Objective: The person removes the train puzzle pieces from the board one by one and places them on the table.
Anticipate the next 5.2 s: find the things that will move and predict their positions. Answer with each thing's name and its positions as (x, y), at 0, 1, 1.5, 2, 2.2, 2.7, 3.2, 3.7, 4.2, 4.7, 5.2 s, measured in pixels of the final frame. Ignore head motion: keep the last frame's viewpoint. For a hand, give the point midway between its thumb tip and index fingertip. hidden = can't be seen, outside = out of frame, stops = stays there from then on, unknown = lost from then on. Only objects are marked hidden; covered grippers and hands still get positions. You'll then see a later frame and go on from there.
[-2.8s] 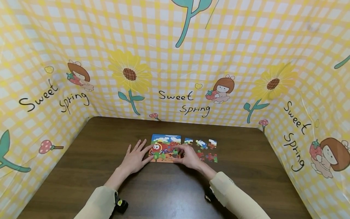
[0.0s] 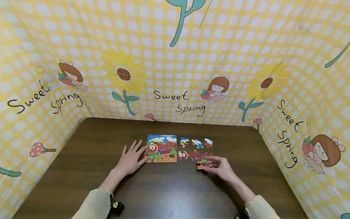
corner puzzle piece with orange ground and one green cactus: (202, 165) (210, 169) stops
right hand: (198, 162) (204, 168) (204, 168) (204, 163) (198, 156) (177, 148) (163, 147) (155, 152) (155, 153) stops

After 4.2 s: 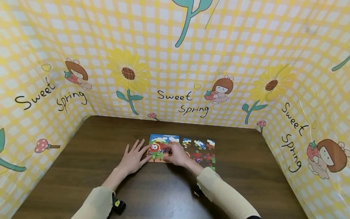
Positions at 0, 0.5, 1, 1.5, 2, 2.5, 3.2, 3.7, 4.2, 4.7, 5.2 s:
edge puzzle piece with orange ground and green tab: (164, 157) (164, 157) (163, 157) (165, 155) (173, 155) (186, 159) (197, 168) stops
right hand: (157, 153) (157, 154) (157, 154) (157, 153) (165, 152) (179, 157) (191, 166) (192, 167) (192, 167) (189, 163) (172, 154)

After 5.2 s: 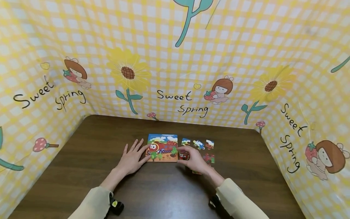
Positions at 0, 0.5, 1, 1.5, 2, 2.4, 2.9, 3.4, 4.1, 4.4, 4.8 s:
corner puzzle piece with green plants: (153, 156) (153, 156) (153, 156) (153, 157) (153, 157) (153, 158) (156, 159) (160, 159) stops
left hand: (145, 150) (144, 150) (144, 151) (144, 151) (144, 152) (143, 157) stops
right hand: (171, 154) (158, 151) (151, 151) (150, 152) (150, 153) (149, 154) (149, 157) (153, 157) (155, 158) stops

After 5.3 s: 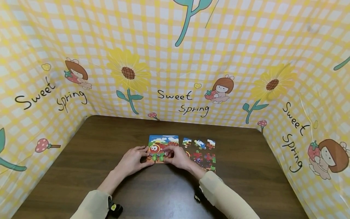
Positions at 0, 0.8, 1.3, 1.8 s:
corner puzzle piece with green plants: (161, 159) (160, 158) (169, 157) (181, 164)
right hand: (157, 155) (157, 156) (166, 155) (177, 161)

